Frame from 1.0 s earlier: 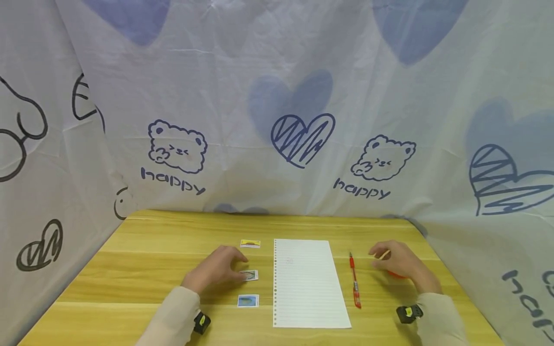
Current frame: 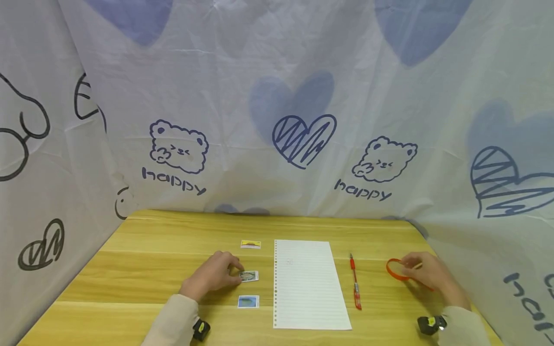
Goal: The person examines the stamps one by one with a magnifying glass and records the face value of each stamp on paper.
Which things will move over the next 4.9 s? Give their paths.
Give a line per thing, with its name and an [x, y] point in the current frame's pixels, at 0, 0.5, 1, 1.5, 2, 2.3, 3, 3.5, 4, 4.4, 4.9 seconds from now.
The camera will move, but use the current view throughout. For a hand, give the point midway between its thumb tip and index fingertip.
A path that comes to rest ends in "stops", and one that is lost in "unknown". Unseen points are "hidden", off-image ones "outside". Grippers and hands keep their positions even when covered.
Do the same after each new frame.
orange magnifying glass: [409, 276] [409, 276] [409, 276] [410, 276] [411, 275] [408, 272] [383, 260] [356, 255] [339, 254] [331, 253] [317, 255]
right hand: [392, 262] [396, 265] [405, 266] [408, 273] [409, 273] [406, 270] [383, 260] [357, 255] [341, 254] [334, 252] [321, 253]

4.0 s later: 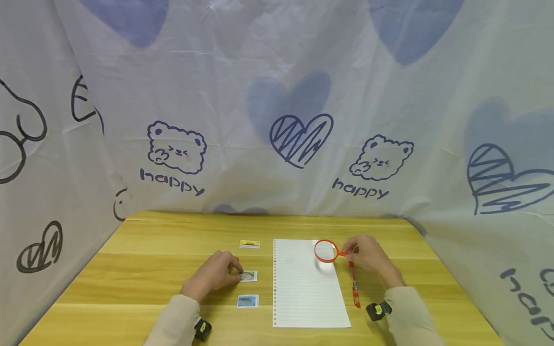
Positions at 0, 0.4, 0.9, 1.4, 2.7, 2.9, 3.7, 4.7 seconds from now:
orange magnifying glass: [338, 253] [329, 251] [316, 254] [308, 256] [286, 260] [283, 262] [271, 267] [269, 270]
right hand: [340, 253] [332, 251] [319, 252] [312, 253] [291, 256] [288, 258] [277, 262] [275, 265]

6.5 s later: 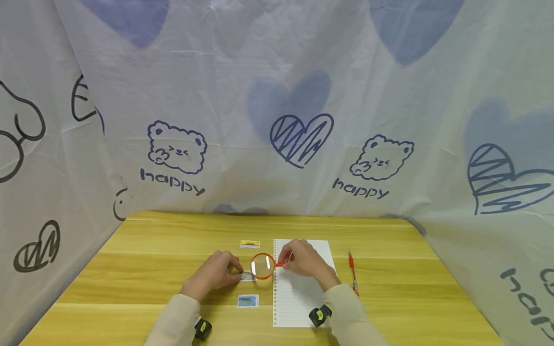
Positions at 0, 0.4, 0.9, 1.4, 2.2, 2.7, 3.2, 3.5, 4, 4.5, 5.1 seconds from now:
orange magnifying glass: [275, 265] [292, 260] [324, 257] [346, 258] [373, 260] [383, 261] [391, 262] [393, 264] [398, 266] [402, 270] [404, 274]
right hand: [280, 261] [297, 256] [328, 256] [348, 258] [373, 260] [383, 260] [390, 262] [393, 263] [397, 265] [402, 269] [403, 271]

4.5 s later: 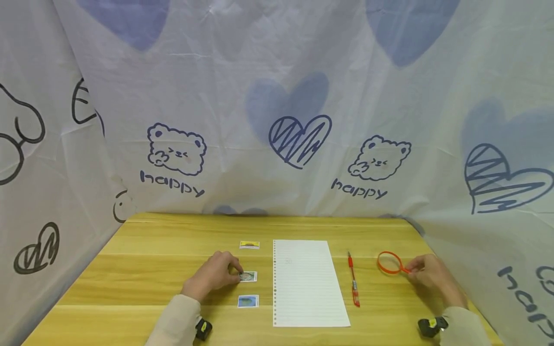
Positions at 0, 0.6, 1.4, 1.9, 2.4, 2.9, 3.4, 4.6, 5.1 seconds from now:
left hand: [241, 271] [241, 272] [241, 272] [241, 271] [241, 272] [243, 270] [258, 260] [276, 270] unknown
right hand: [401, 268] [402, 271] [402, 272] [402, 272] [403, 271] [395, 259] [372, 258] [346, 263] [347, 264]

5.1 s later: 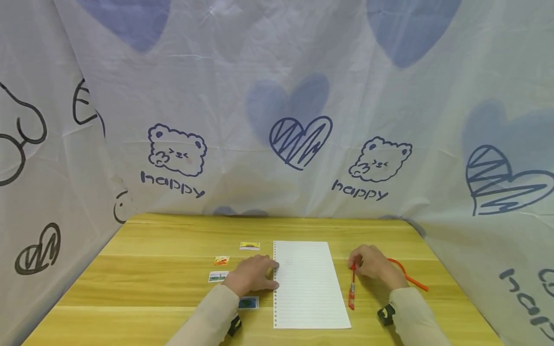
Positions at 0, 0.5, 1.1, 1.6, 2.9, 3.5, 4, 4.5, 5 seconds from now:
red pen: [353, 283] [350, 267] [343, 236] [334, 235] [320, 245] [321, 245] [319, 246] [322, 246] [325, 247]
right hand: [348, 265] [346, 256] [332, 245] [320, 242] [301, 252] [302, 253] [303, 254] [305, 252] [307, 253]

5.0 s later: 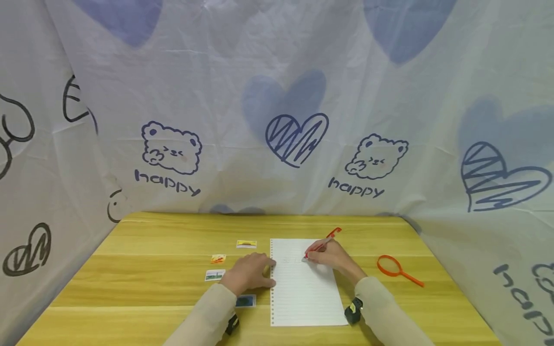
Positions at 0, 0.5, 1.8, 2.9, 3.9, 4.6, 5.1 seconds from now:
red pen: [321, 244] [322, 245] [332, 242] [350, 265] [356, 274] [356, 272] [355, 277]
right hand: [304, 250] [304, 250] [315, 245] [341, 248] [347, 254] stops

